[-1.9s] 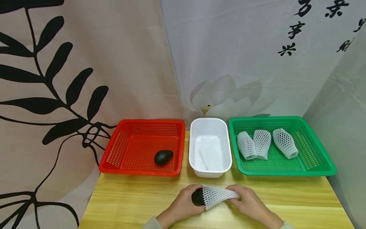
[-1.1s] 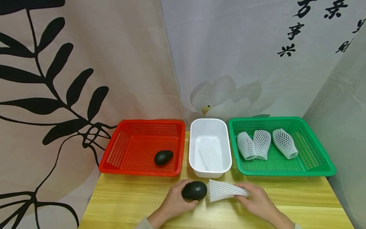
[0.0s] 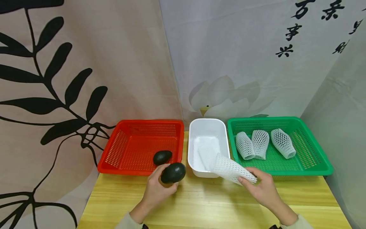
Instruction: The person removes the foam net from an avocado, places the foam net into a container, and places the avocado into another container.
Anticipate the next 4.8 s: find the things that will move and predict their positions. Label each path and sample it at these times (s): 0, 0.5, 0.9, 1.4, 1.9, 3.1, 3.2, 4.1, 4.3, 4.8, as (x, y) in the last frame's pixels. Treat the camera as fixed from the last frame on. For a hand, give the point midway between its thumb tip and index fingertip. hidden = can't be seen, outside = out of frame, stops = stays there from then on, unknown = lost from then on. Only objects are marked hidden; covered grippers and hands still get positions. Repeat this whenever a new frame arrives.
dark green avocado: (173, 173) (161, 165) (152, 159) (144, 154) (143, 150) (144, 155) stops
white foam net: (230, 170) (229, 159) (223, 153) (215, 145) (211, 142) (198, 150) stops
left hand: (172, 173) (159, 165) (151, 160) (144, 154) (141, 151) (141, 158) stops
right hand: (236, 176) (233, 166) (227, 159) (219, 151) (214, 149) (198, 153) (198, 153) (230, 134) (235, 132) (238, 136)

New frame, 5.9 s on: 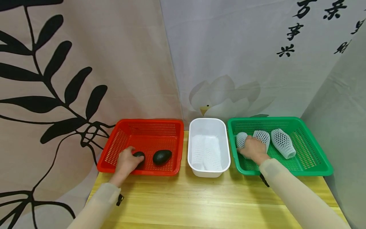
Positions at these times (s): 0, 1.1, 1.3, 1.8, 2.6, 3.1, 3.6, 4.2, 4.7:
dark green avocado: (242, 141) (243, 138) (245, 138) (249, 138) (249, 149) (244, 161) (236, 175) (228, 187) (222, 193)
white foam net: (241, 141) (243, 137) (244, 137) (248, 137) (247, 149) (242, 161) (234, 174) (226, 186) (220, 193)
left hand: (136, 152) (139, 147) (140, 147) (142, 147) (154, 152) (164, 161) (174, 170) (183, 179) (192, 190)
right hand: (240, 145) (243, 139) (244, 138) (247, 138) (246, 149) (241, 161) (233, 174) (226, 187) (219, 193)

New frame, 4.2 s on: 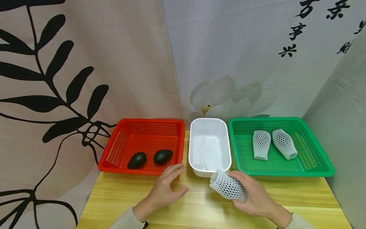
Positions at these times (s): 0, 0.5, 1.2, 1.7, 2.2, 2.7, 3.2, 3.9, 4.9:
dark green avocado: (230, 187) (223, 193) (218, 199) (219, 199) (221, 198) (219, 198) (216, 198) (212, 198) (197, 186)
white foam net: (228, 186) (221, 193) (216, 199) (218, 199) (221, 198) (221, 198) (220, 198) (219, 198) (224, 192)
left hand: (184, 179) (193, 190) (201, 196) (202, 194) (206, 193) (207, 195) (208, 198) (208, 199) (194, 188)
right hand: (227, 187) (220, 193) (215, 198) (217, 199) (221, 198) (223, 198) (221, 198) (223, 198) (229, 196)

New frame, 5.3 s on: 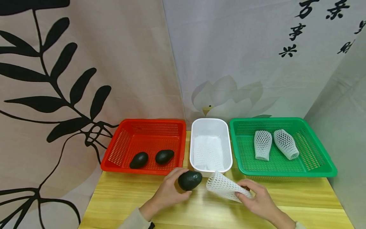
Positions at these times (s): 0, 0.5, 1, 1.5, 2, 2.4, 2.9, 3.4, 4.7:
dark green avocado: (190, 181) (177, 170) (163, 160) (158, 158) (157, 157) (156, 156) (150, 147) stops
white foam net: (227, 188) (230, 173) (235, 159) (231, 146) (222, 138) (220, 136) (217, 135) (217, 149) (217, 149)
left hand: (188, 182) (175, 172) (162, 162) (156, 158) (155, 158) (156, 159) (155, 160) (156, 161) (159, 172)
right hand: (233, 191) (235, 179) (239, 165) (234, 152) (226, 143) (223, 141) (220, 139) (212, 145) (253, 134)

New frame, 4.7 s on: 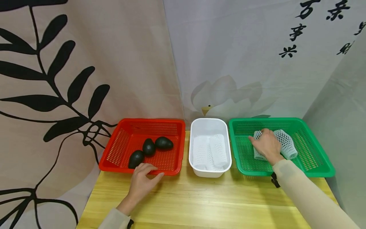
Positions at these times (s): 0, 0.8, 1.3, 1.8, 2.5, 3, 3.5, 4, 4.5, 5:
dark green avocado: (259, 137) (260, 138) (258, 139) (256, 138) (255, 136) (256, 134) (253, 138) (248, 146) (241, 158) (234, 171)
white foam net: (258, 143) (258, 144) (257, 145) (255, 144) (256, 141) (257, 138) (254, 140) (249, 149) (244, 161) (237, 174)
left hand: (158, 172) (158, 173) (158, 173) (158, 173) (158, 173) (158, 171) (161, 168) (167, 166) (176, 170) (185, 177)
right hand: (252, 134) (258, 140) (256, 140) (256, 139) (254, 135) (254, 131) (251, 137) (245, 147) (238, 160) (231, 172)

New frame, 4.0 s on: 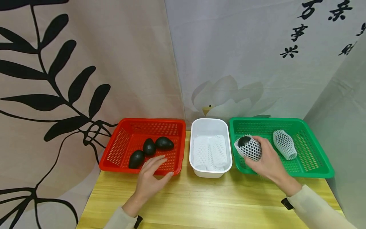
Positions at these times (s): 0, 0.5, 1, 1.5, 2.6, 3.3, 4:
dark green avocado: (249, 147) (242, 159) (235, 172) (226, 185) (215, 196) (217, 198) (218, 200)
white foam net: (250, 149) (245, 162) (238, 174) (230, 187) (219, 198) (219, 198) (223, 200)
left hand: (167, 166) (177, 170) (185, 177) (193, 185) (204, 195) (206, 198) (210, 199)
right hand: (246, 148) (239, 160) (232, 173) (224, 186) (213, 196) (214, 196) (219, 199)

